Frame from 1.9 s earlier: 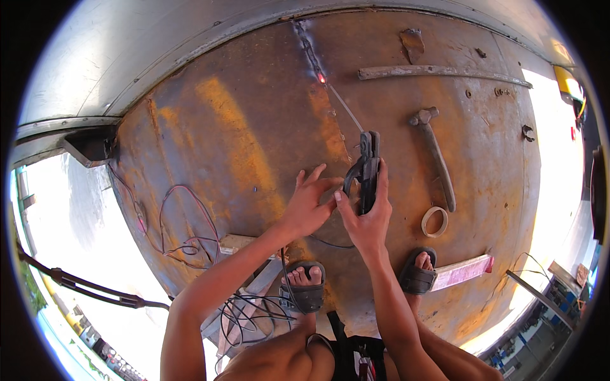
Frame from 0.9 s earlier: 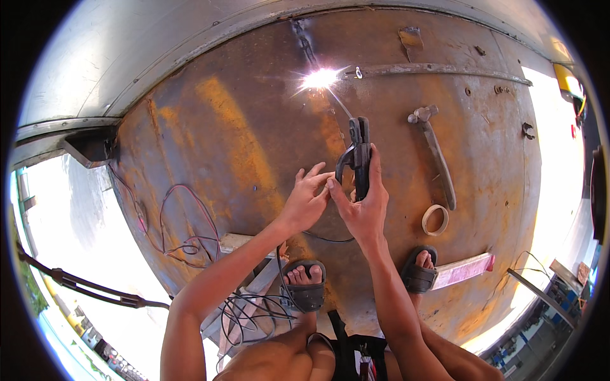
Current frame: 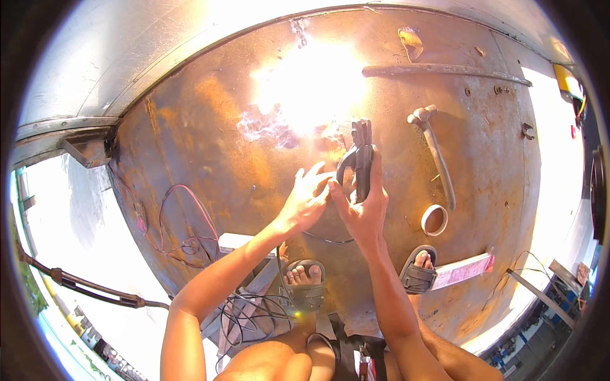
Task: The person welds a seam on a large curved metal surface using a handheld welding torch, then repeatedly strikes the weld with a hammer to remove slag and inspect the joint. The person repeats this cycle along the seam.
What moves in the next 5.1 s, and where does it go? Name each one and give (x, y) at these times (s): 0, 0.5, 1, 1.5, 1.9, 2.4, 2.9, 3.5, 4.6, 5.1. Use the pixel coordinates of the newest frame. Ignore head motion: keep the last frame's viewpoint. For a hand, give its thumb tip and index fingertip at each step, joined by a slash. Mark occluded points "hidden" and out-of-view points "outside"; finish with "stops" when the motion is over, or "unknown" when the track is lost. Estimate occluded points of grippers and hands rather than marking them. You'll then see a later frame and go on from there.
black welding electrode holder with rod: (361, 158) (374, 171) (368, 167) stops
left hand: (333, 187)/(336, 176) (337, 201)/(339, 177) (339, 198)/(339, 179) stops
right hand: (333, 183)/(374, 149) (343, 197)/(382, 163) (340, 191)/(380, 156) stops

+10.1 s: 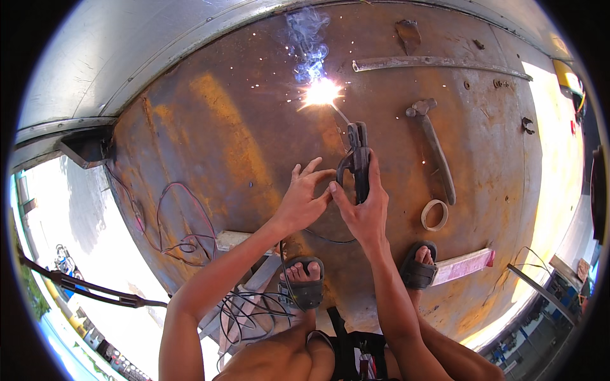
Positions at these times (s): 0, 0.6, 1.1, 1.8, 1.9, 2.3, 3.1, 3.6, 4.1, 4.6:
black welding electrode holder with rod: (359, 161) (364, 161) (353, 164) (288, 160) (278, 162) (271, 156) (235, 150) (242, 148) stops
ball-peen hammer: (437, 149) (437, 149) (437, 149) (436, 144) (429, 142) (378, 141) (358, 129) (380, 124) (346, 117) (349, 111)
left hand: (333, 190)/(334, 174) (334, 190)/(334, 173) (350, 184)/(355, 185) (288, 172)/(299, 162) (282, 172)/(293, 163) (282, 166)/(287, 163) (250, 159)/(253, 150) (256, 154)/(259, 152) (258, 155)/(262, 151) (261, 155)/(264, 150)
right hand: (332, 185)/(371, 148) (336, 184)/(378, 150) (346, 197)/(384, 154) (441, 169)/(450, 161) (435, 168)/(445, 161) (384, 162)/(377, 163) (367, 140)/(363, 161) (387, 137)/(368, 161) (359, 122)/(351, 147) (359, 116)/(355, 143)

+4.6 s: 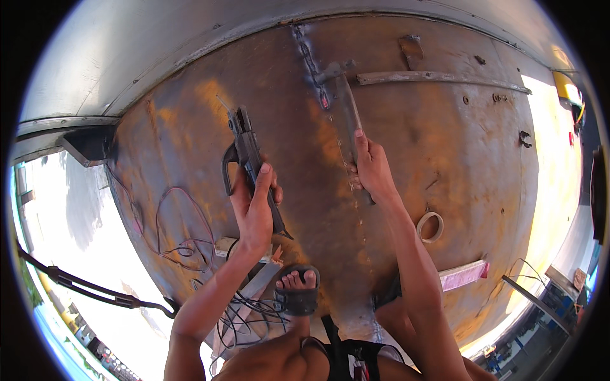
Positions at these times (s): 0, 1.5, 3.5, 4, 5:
black welding electrode holder with rod: (249, 155) (261, 155) (268, 158) (270, 156) (215, 168)
ball-peen hammer: (354, 125) (355, 125) (356, 130) (347, 124) (424, 154)
left hand: (266, 164)/(269, 158) (277, 165)/(279, 160) (285, 169)/(286, 161) (285, 166)/(284, 160) (232, 180)/(227, 165)
right hand: (363, 129)/(357, 155) (364, 128)/(357, 155) (362, 138)/(351, 160) (350, 130)/(359, 154) (419, 182)/(403, 183)

